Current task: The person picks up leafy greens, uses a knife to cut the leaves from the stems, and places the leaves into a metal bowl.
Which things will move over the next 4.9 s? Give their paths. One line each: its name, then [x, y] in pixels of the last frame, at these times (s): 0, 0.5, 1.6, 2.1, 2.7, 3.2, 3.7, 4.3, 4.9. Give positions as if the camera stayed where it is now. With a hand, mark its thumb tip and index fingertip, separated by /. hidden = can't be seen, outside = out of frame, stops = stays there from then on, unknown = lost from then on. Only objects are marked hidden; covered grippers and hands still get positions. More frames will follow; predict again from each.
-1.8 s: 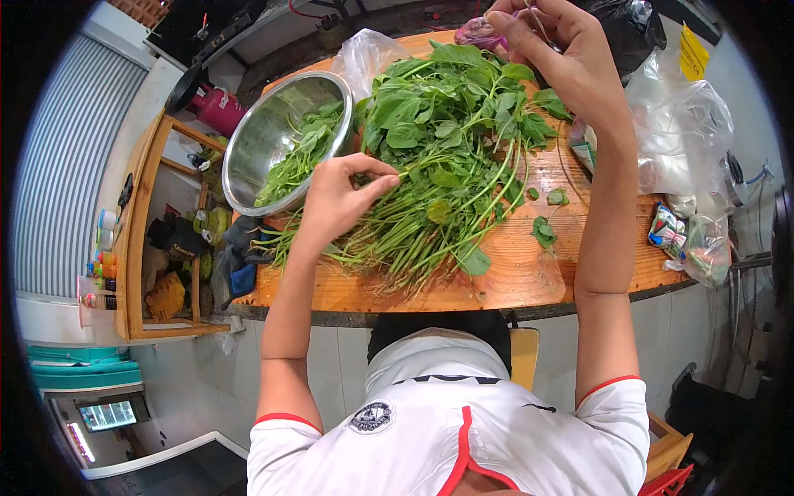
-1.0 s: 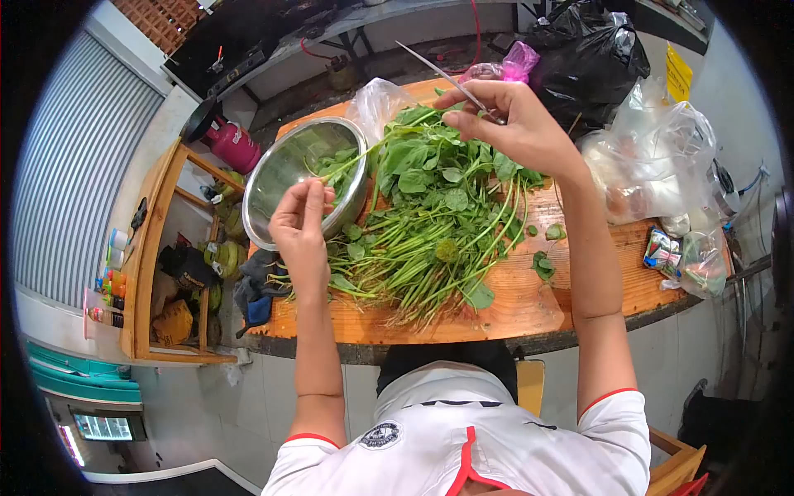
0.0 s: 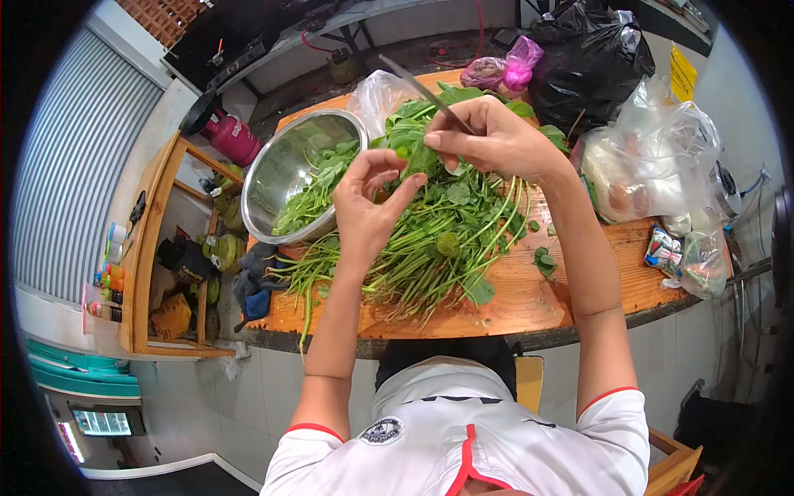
steel kitchen knife: [449, 114] [464, 117] [475, 105] [444, 117] [425, 146] [412, 193] [424, 203] [313, 200] [312, 212]
leafy green stalk: [403, 167] [391, 206] [399, 163] [384, 177] [364, 200] [354, 206] [354, 208] [310, 208] [288, 221]
left hand: [415, 176]/[405, 162] [363, 226]/[373, 210] [394, 172]/[397, 170] [372, 188]/[380, 182] [362, 209]/[365, 206] [356, 217]/[357, 215] [356, 222]/[353, 218] [316, 227]/[305, 225] [278, 219]/[284, 214]
right hand: [428, 140]/[431, 151] [437, 128]/[436, 131] [451, 121]/[450, 114] [425, 138]/[432, 145] [397, 172]/[403, 163] [382, 205]/[393, 207] [398, 221]/[409, 206] [313, 197]/[311, 192] [307, 186]/[288, 194]

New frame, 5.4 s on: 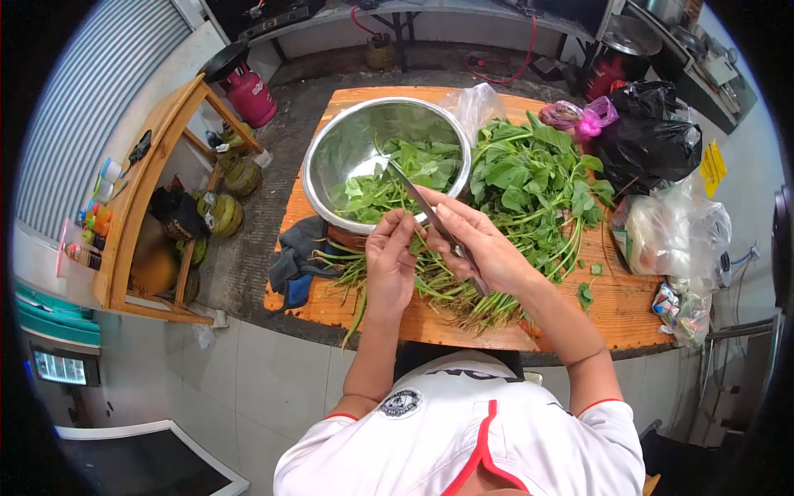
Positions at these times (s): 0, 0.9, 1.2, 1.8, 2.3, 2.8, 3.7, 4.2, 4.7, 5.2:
steel kitchen knife: [437, 223] [432, 216] [435, 210] [409, 222] [423, 204] [645, 184] [681, 177] [617, 175] [534, 177] [445, 186]
leafy green stalk: [413, 218] [412, 215] [391, 227] [393, 224] [401, 249] hidden hidden hidden hidden hidden
leafy green stalk: hidden hidden hidden hidden hidden hidden [527, 201] [490, 202] [474, 202] [442, 212]
left hand: [406, 220]/[408, 213] [411, 226]/[409, 214] [382, 222]/[376, 214] [391, 218]/[389, 212] [397, 259]/[402, 248] [442, 258]/[449, 248] [521, 213]/[519, 204] [488, 212]/[482, 202] [466, 212]/[462, 204] [436, 216]/[429, 206]
right hand: [443, 209]/[416, 193] [429, 198]/[409, 196] [435, 186]/[407, 191] [412, 219]/[394, 208] [424, 170]/[399, 193] [672, 145]/[645, 119] [704, 164]/[666, 122] [567, 167]/[544, 146] [556, 179]/[527, 170] [464, 195]/[442, 171]

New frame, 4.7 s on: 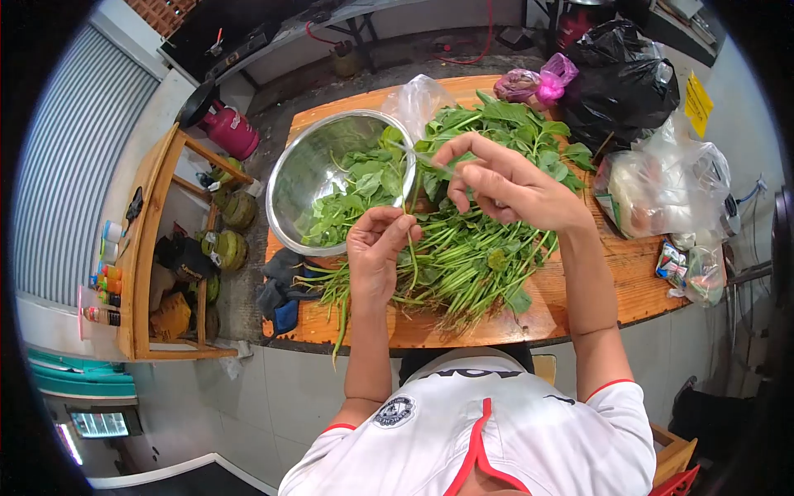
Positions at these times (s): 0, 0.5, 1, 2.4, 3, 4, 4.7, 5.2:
steel kitchen knife: [444, 174] [367, 202] [351, 231] [361, 220] hidden [387, 205] [363, 233] [342, 233]
leafy green stalk: [408, 208] [379, 225] [356, 240] [352, 241] [352, 247] [368, 251] [359, 259] [355, 260]
left hand: [401, 220]/[397, 213] [374, 230]/[366, 222] [342, 233]/[339, 227] [359, 239]/[329, 220] [338, 230]/[333, 218] [354, 249]/[354, 250] [348, 245]/[346, 231] [346, 241]/[342, 234]
right hand: [465, 170]/[441, 167] [383, 209]/[366, 187] [367, 232]/[351, 219] [351, 209]/[333, 204] unknown

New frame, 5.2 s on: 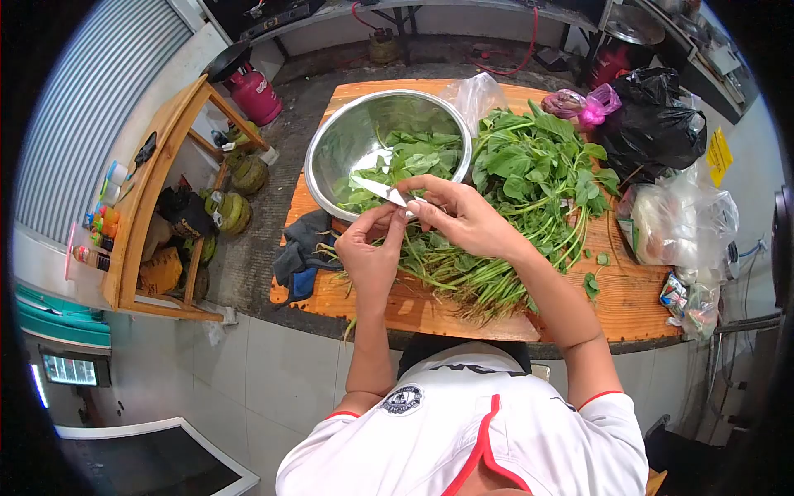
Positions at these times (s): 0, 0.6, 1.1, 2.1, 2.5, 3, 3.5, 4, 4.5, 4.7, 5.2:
steel kitchen knife: [403, 201] [434, 195] [404, 210] [523, 137] [690, 181] [682, 180] [602, 137] [563, 140] [554, 156] [549, 158] [532, 146]
leafy green stalk: [404, 233] [405, 232] [400, 231] [444, 236] hidden hidden hidden hidden hidden hidden hidden
leafy green stalk: hidden hidden hidden hidden hidden [534, 228] [499, 178] [504, 198] [508, 191] [501, 195] [497, 197]
left hand: [400, 212]/[396, 204] [401, 211]/[397, 204] [391, 210]/[392, 208] [448, 238]/[453, 225] [507, 260]/[510, 251] [511, 224]/[512, 218] [488, 189]/[483, 183] [497, 215]/[496, 210] [501, 197]/[497, 189] stops
right hand: [413, 206]/[400, 189] [419, 170]/[402, 170] [414, 212]/[399, 202] [503, 148]/[497, 157] [712, 151]/[693, 136] [690, 142]/[672, 133] [588, 148]/[577, 139] [546, 157]/[539, 162] [534, 166]/[523, 160] [526, 169]/[514, 153] [520, 166]/[521, 168]

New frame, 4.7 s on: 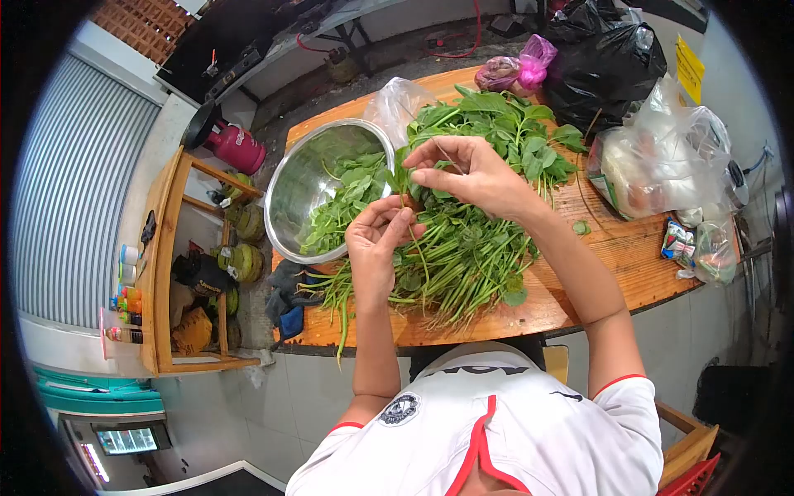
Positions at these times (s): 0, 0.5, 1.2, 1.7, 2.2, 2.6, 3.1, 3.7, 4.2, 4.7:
steel kitchen knife: [444, 154] [429, 145] [384, 200] [345, 233] [366, 205] [438, 144] [527, 129] [414, 178] [409, 195] [419, 179]
leafy green stalk: [407, 208] [408, 210] [379, 224] [351, 259] [340, 258] hidden hidden hidden hidden hidden
left hand: [406, 210]/[403, 200] [407, 212]/[406, 201] [367, 214]/[372, 213] [338, 233]/[342, 232] [333, 247]/[333, 238] [392, 256]/[397, 241] [481, 261]/[470, 261] [412, 233]/[411, 231] [423, 243]/[420, 244] [413, 241]/[409, 246]
right hand: [414, 178]/[408, 162] [419, 172]/[427, 172] [405, 204]/[392, 196] [358, 240]/[343, 227] [338, 185]/[341, 206] [432, 118]/[409, 117] [524, 67]/[500, 73] [408, 221]/[414, 203] [407, 223]/[412, 212] [417, 203]/[426, 206]

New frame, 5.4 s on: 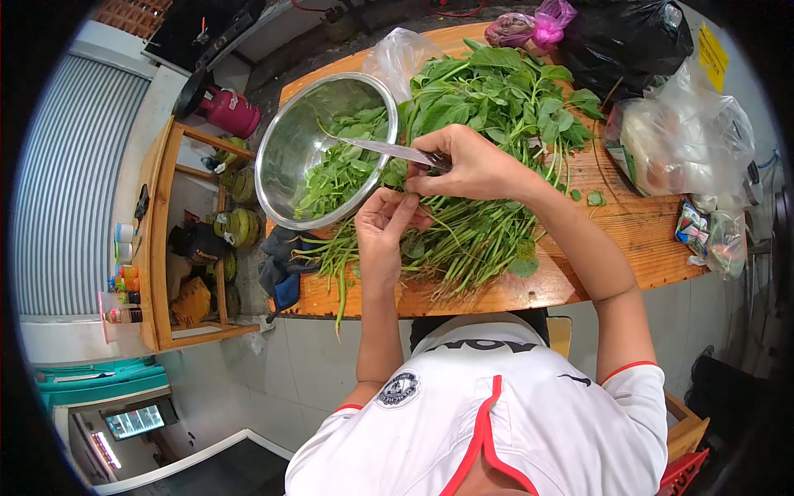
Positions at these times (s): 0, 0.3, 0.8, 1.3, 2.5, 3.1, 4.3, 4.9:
steel kitchen knife: [412, 155] [410, 159] [412, 155] [402, 176] [438, 122] [416, 133] [370, 196] [359, 104]
leafy green stalk: [411, 198] [405, 193] [386, 197] [384, 196] [402, 204] [395, 198] [347, 216] [391, 233]
left hand: [412, 198]/[411, 199] [407, 196]/[407, 194] [376, 196]/[380, 188] [372, 196]/[378, 189] [399, 211]/[404, 208] [395, 208]/[397, 203] [345, 218]/[341, 214] [396, 229]/[395, 220]
right hand: [416, 187]/[424, 179] [422, 188]/[428, 182] [416, 194]/[426, 181] [411, 174]/[395, 166] [416, 151]/[425, 155] [404, 145]/[410, 141] [307, 187]/[324, 196] [362, 138]/[355, 104]

